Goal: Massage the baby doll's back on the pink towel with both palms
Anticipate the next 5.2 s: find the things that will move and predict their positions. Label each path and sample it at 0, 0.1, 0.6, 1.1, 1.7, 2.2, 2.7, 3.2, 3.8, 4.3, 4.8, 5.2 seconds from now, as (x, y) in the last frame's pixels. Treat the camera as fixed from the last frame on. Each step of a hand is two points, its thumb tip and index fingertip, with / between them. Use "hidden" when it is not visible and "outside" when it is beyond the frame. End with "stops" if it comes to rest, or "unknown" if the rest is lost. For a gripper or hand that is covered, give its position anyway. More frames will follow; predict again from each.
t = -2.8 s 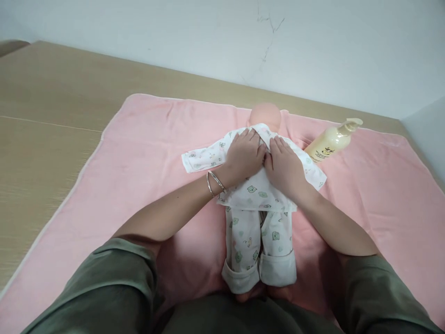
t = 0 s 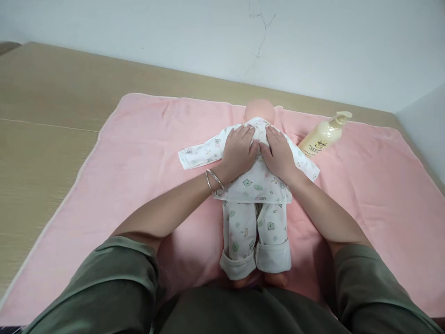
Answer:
right hand: (261, 143)/(263, 128) (260, 144)/(262, 128) (261, 145)/(264, 130) (260, 146)/(262, 128) (262, 146)/(259, 132) (259, 150)/(256, 136) (261, 141)/(259, 127) (262, 141)/(263, 128) (261, 140)/(260, 128) (261, 149)/(257, 135) (261, 148)/(256, 129) (259, 147)/(255, 129)

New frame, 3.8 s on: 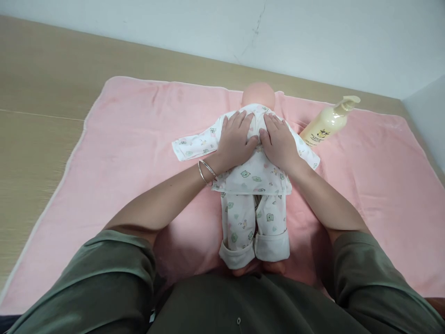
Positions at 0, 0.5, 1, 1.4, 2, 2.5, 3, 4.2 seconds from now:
left hand: (256, 136)/(256, 117) (257, 132)/(257, 118) (249, 124)/(254, 119) (249, 126)/(253, 120) (249, 127)/(251, 120) (249, 135)/(252, 123) (243, 156)/(249, 134) (248, 16)/(278, 23)
right hand: (260, 129)/(260, 116) (260, 139)/(256, 124) (260, 137)/(255, 116) (258, 136)/(254, 117) (257, 138)/(251, 125) (262, 146)/(254, 131) (266, 163)/(256, 146) (241, 134)/(243, 115)

